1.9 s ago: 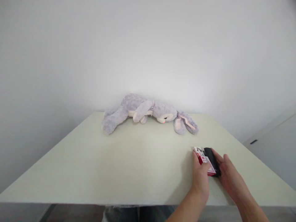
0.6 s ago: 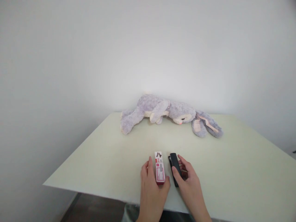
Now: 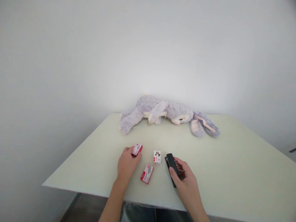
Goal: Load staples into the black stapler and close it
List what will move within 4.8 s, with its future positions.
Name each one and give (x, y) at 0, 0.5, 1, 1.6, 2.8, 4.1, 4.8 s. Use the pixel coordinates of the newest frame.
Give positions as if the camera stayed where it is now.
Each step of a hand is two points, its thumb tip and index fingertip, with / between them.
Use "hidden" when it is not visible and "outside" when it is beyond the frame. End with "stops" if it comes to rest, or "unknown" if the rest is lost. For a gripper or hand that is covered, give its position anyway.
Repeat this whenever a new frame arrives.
black stapler: (173, 169) (172, 168) (172, 169) (174, 168) (161, 161) (174, 163) (174, 163)
red and white staple box with sliding tray: (147, 173) (147, 173) (152, 173) (159, 177) (164, 184) (164, 184) (168, 180)
left hand: (138, 152)/(138, 148) (132, 173)/(130, 165) (154, 173)/(156, 164) (155, 184)/(157, 173) (159, 181)/(159, 167) (160, 191)/(159, 171) (165, 188)/(164, 178)
right hand: (173, 167)/(174, 159) (172, 168)/(173, 160) (172, 168)/(173, 160) (173, 169)/(173, 160) (159, 163)/(157, 156) (202, 165)/(199, 154) (177, 177)/(181, 188)

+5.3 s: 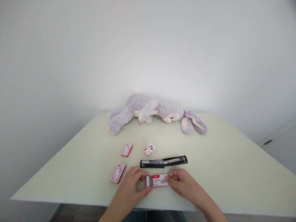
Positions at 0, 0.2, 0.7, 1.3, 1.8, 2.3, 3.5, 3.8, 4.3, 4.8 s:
silver strip of staples: (146, 162) (146, 162) (146, 162) (146, 162) (147, 163) hidden (146, 180) (147, 181) stops
left hand: (150, 188)/(150, 179) (147, 189)/(147, 178) (149, 194)/(146, 172) (148, 192)/(148, 170) (147, 188)/(148, 168) (144, 188)/(148, 169) (141, 188)/(146, 175) (141, 188)/(146, 178) (142, 189)/(145, 180) (143, 188)/(147, 181)
right hand: (165, 178)/(171, 186) (165, 178)/(170, 184) (169, 176)/(171, 181) (155, 165)/(152, 164) (151, 165)/(149, 165) (148, 174)/(145, 175) (160, 185)/(156, 175) (167, 188)/(161, 179) (168, 189)/(162, 179) (168, 188)/(163, 177)

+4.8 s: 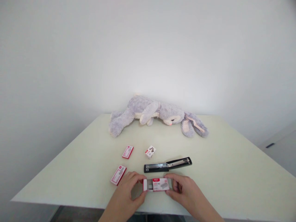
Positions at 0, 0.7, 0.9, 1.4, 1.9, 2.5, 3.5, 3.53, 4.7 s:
left hand: (145, 190)/(149, 183) (150, 186)/(153, 178) (146, 176)/(147, 174) (149, 173)/(151, 165) stops
right hand: (169, 191)/(165, 180) (166, 192)/(161, 180) (170, 191)/(168, 175) (188, 165)/(186, 153) (184, 160)/(179, 153) (179, 159)/(174, 150) (176, 160)/(171, 152) stops

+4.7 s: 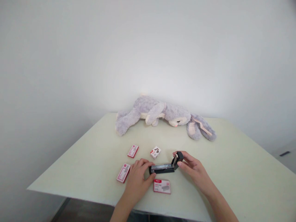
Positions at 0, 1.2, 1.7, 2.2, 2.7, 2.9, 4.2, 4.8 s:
right hand: (180, 162)/(175, 155) (177, 162)/(173, 155) (176, 163)/(173, 155) (175, 164)/(171, 155) (173, 163)/(170, 155) (173, 163)/(170, 156) (170, 166)/(166, 160) (178, 161)/(174, 154)

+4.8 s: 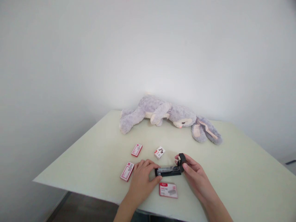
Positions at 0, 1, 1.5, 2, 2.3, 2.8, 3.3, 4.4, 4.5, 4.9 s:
black stapler: (172, 169) (170, 169) (169, 170) (168, 170) (167, 171) (175, 173) (183, 171) (184, 170) (184, 170) (179, 166)
red and white staple box: (137, 150) (137, 150) (137, 150) (137, 150) (137, 150) (137, 150) (137, 150) (142, 150) (146, 150) (154, 150)
red and white staple box with sliding tray: (168, 190) (168, 190) (168, 190) (168, 190) (168, 190) (168, 190) (163, 188) (150, 166) (151, 168) (160, 165)
left hand: (161, 178)/(161, 170) (161, 178)/(161, 170) (160, 178)/(160, 170) (160, 179)/(160, 171) (160, 178)/(160, 171) (157, 173)/(163, 168) (153, 194)/(171, 180) (147, 170)/(149, 149) (150, 173)/(152, 150) (162, 167)/(165, 153)
right hand: (185, 163)/(180, 156) (175, 168)/(172, 159) (170, 171)/(167, 163) (166, 174)/(164, 166) (166, 174)/(163, 166) (175, 174)/(173, 168) (182, 172)/(183, 167) (183, 172)/(183, 168) (183, 172)/(183, 168) (178, 165)/(178, 163)

